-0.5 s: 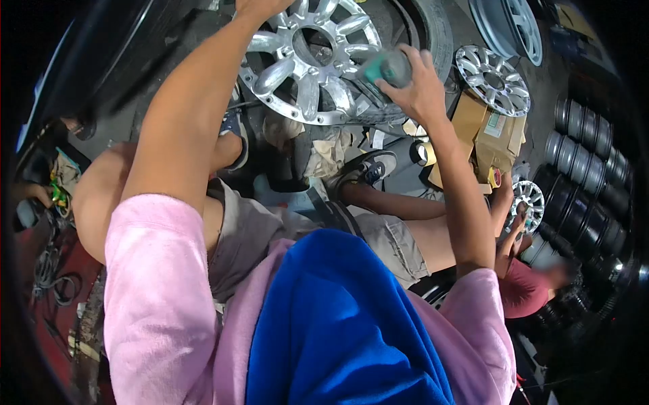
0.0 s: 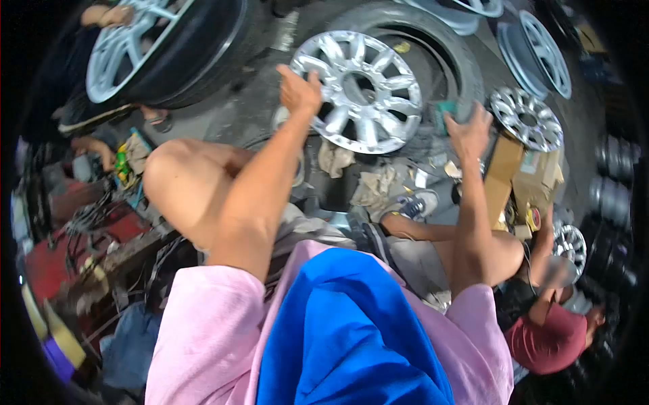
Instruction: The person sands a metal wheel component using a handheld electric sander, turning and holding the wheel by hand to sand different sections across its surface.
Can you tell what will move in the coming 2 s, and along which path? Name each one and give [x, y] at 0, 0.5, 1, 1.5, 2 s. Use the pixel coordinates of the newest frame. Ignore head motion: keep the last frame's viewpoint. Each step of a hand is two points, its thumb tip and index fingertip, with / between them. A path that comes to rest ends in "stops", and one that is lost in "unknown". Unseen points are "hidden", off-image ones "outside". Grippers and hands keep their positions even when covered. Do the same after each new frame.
silver spoked wheel centre: [357, 91] [353, 110] [355, 107] [355, 107] [327, 116]
green handheld electric sander: [450, 116] [450, 129] [445, 132] [442, 124] [450, 123]
left hand: [317, 74]/[287, 72] [340, 146]/[323, 142] [296, 90]/[279, 105] [296, 86]/[300, 98] [272, 80]/[275, 92]
right hand: [448, 114]/[476, 101] [455, 124]/[483, 114] [444, 133]/[471, 116] [442, 126]/[463, 106] [450, 125]/[473, 108]

